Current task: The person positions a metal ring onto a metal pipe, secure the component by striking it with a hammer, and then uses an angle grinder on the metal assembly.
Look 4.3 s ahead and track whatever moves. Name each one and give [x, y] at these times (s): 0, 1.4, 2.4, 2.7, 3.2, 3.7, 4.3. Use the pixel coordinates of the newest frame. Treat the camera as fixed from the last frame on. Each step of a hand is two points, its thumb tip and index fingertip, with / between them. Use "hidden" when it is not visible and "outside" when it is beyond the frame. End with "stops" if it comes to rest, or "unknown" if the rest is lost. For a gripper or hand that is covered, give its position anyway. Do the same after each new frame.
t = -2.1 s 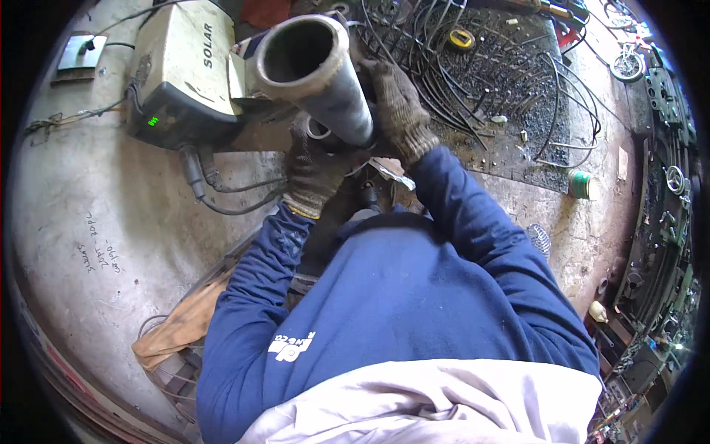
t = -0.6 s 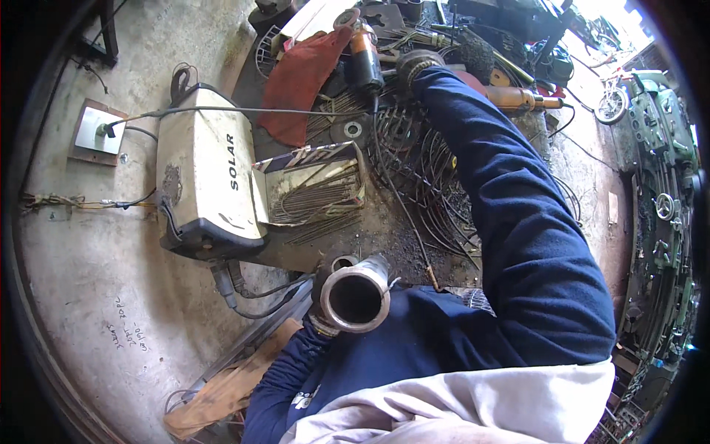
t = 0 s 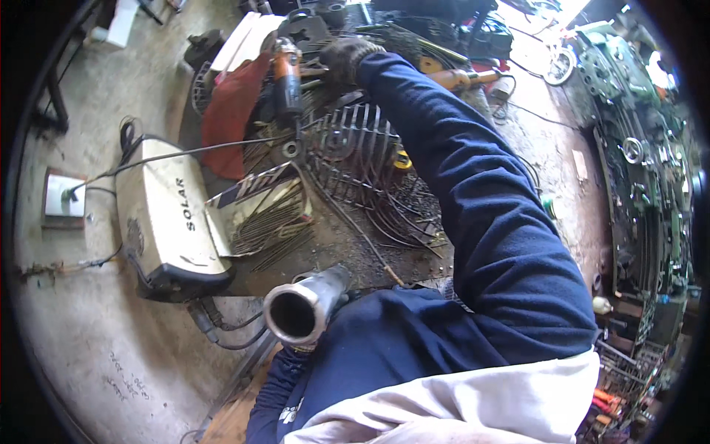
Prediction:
steel hammer: hidden [416, 16] [431, 288] [390, 271] [375, 252] [379, 271] [396, 266]
bent metal wire ring: hidden hidden [340, 304] [340, 302] [335, 301] [349, 281] [347, 285]
right hand: [329, 71]/[329, 58] [426, 21]/[430, 25] [400, 301]/[400, 284] [368, 288]/[367, 274] [352, 269]/[354, 264] [359, 267]/[356, 269] [373, 277]/[374, 269]

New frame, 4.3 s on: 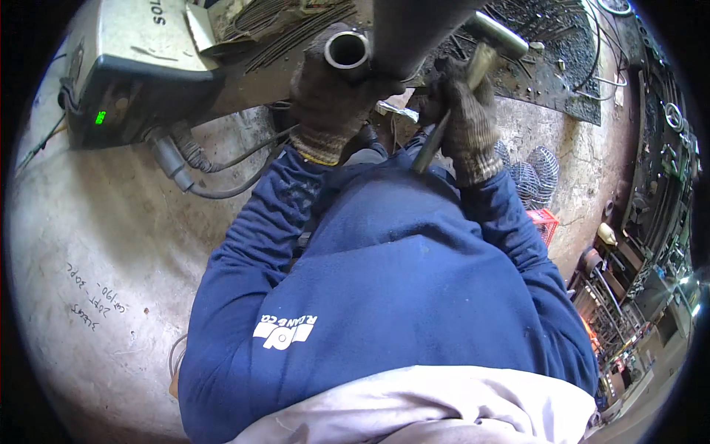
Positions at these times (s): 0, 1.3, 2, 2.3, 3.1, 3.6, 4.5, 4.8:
steel hammer: [478, 69] [483, 96] [445, 86] [476, 74] [457, 40] [454, 39] [466, 86] [451, 82]
bent metal wire ring: [406, 80] [397, 70] [398, 68] [405, 68] [400, 73] [401, 74] [406, 71] [408, 68]
left hand: [407, 93]/[366, 51] [394, 84]/[349, 50] [395, 79]/[343, 42] [396, 82]/[360, 45] [386, 77]/[393, 73] [385, 85]/[394, 70] [385, 87]/[389, 76] [380, 78]/[380, 68]
right hand: [447, 75]/[441, 71] [455, 95]/[437, 89] [431, 98]/[415, 94] [444, 75]/[438, 75] [422, 54]/[421, 53] [419, 54]/[423, 53] [447, 99]/[432, 85] [431, 97]/[415, 84]

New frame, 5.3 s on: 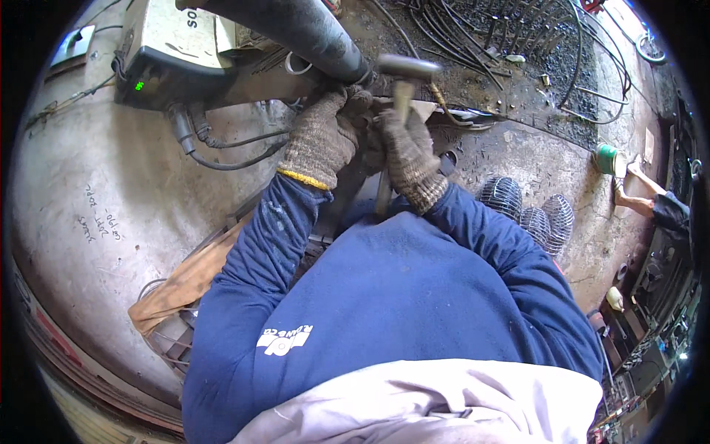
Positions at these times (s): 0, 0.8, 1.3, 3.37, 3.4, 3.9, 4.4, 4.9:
steel hammer: [402, 102] [404, 95] [415, 95] [450, 94] [452, 94] [449, 97] [412, 91] [428, 73]
left hand: [337, 91]/[343, 83] [347, 89]/[353, 82] [350, 93]/[356, 83] [349, 90]/[361, 84] [347, 89]/[360, 83] [357, 97]/[365, 94] [362, 108]/[361, 93] [348, 81]/[346, 83]
right hand: [388, 113]/[382, 104] [401, 104]/[401, 99] [394, 101]/[388, 104] [431, 98]/[412, 95] [431, 99]/[412, 97] [424, 101]/[408, 107] [399, 100]/[392, 99] [396, 76]/[402, 82]

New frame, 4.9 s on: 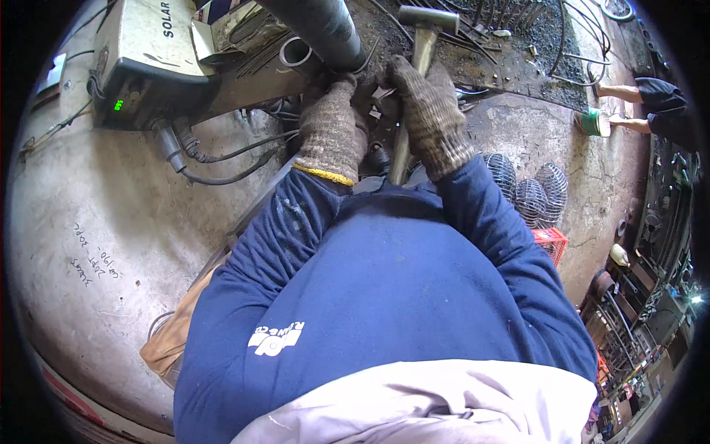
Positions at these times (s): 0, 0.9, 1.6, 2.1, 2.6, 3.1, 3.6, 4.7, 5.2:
steel hammer: [422, 55] [429, 47] [412, 79] [445, 78] [453, 80] [411, 75] [438, 70] [448, 61] [435, 66]
left hand: [338, 74]/[336, 76] [358, 94]/[355, 78] [344, 93]/[345, 82] [345, 89]/[346, 76] [349, 91]/[352, 85] [348, 86]/[354, 80] [344, 84]/[351, 76] stops
right hand: [391, 61]/[395, 68] [400, 55]/[402, 51] [392, 90]/[390, 95] [427, 79]/[407, 87] [419, 83]/[395, 83] [402, 85]/[393, 92] [423, 73]/[403, 80] [426, 69]/[409, 72] [419, 73]/[403, 79]

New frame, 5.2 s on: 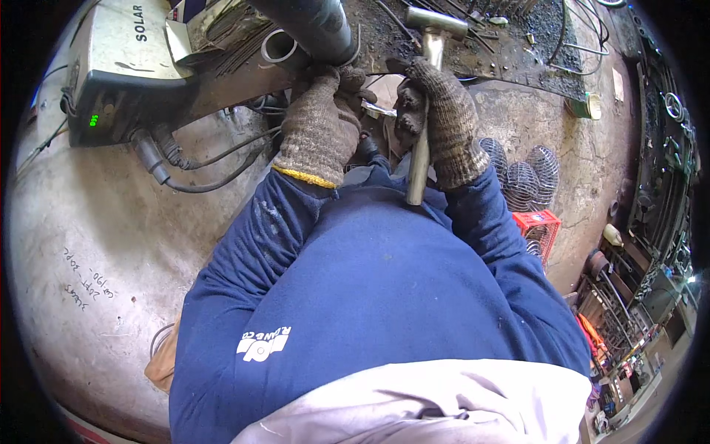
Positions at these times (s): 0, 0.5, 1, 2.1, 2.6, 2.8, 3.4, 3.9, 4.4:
steel hammer: [432, 55] [421, 54] [395, 24] [427, 31] [422, 31] [421, 28] [383, 26] [362, 22] [374, 35]
bent metal wire ring: [352, 60] [355, 60] [356, 65] [347, 93] [347, 94] [348, 81] [350, 92] [363, 116] [406, 136]
left hand: [335, 75]/[337, 68] [329, 72]/[333, 62] [332, 66]/[336, 59] [329, 114]/[337, 92] [329, 107]/[325, 78] [341, 92]/[333, 75] [331, 80]/[343, 95] [343, 115]/[349, 106] [368, 112]/[391, 118]
right hand: [415, 63]/[396, 68] [392, 63]/[387, 67] [366, 44]/[370, 50] [406, 43]/[400, 46] [403, 44]/[400, 48] [403, 41]/[400, 47] [374, 47]/[389, 32] [367, 43]/[372, 21] [413, 53]/[388, 42]

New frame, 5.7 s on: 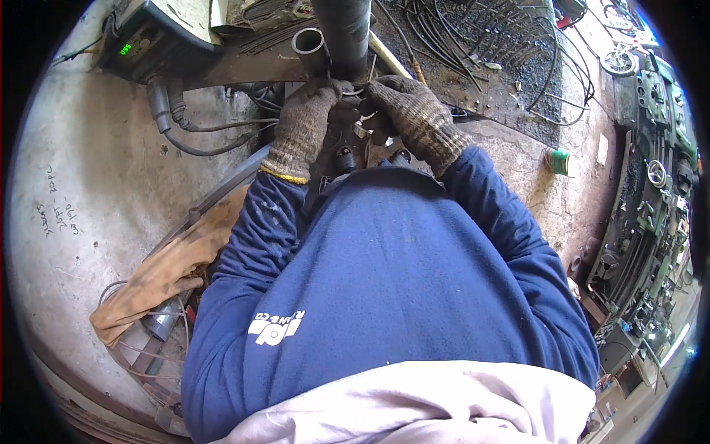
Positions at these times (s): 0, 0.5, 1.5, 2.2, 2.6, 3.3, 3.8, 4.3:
bent metal wire ring: [354, 93] [357, 91] [357, 87] [350, 79] [348, 78] [351, 75] stops
left hand: [335, 86]/[349, 88] [340, 82]/[340, 75] [338, 75]/[335, 65] [348, 85]/[334, 66] [347, 81]/[337, 66] [351, 86]/[328, 68] [352, 81]/[314, 38] [353, 85]/[320, 42]
right hand: [367, 88]/[363, 94] [365, 86]/[364, 91] [368, 77]/[363, 84] [363, 72]/[360, 82] [364, 71]/[357, 82] [360, 74]/[353, 82] [362, 76]/[377, 63] [364, 75]/[366, 53]

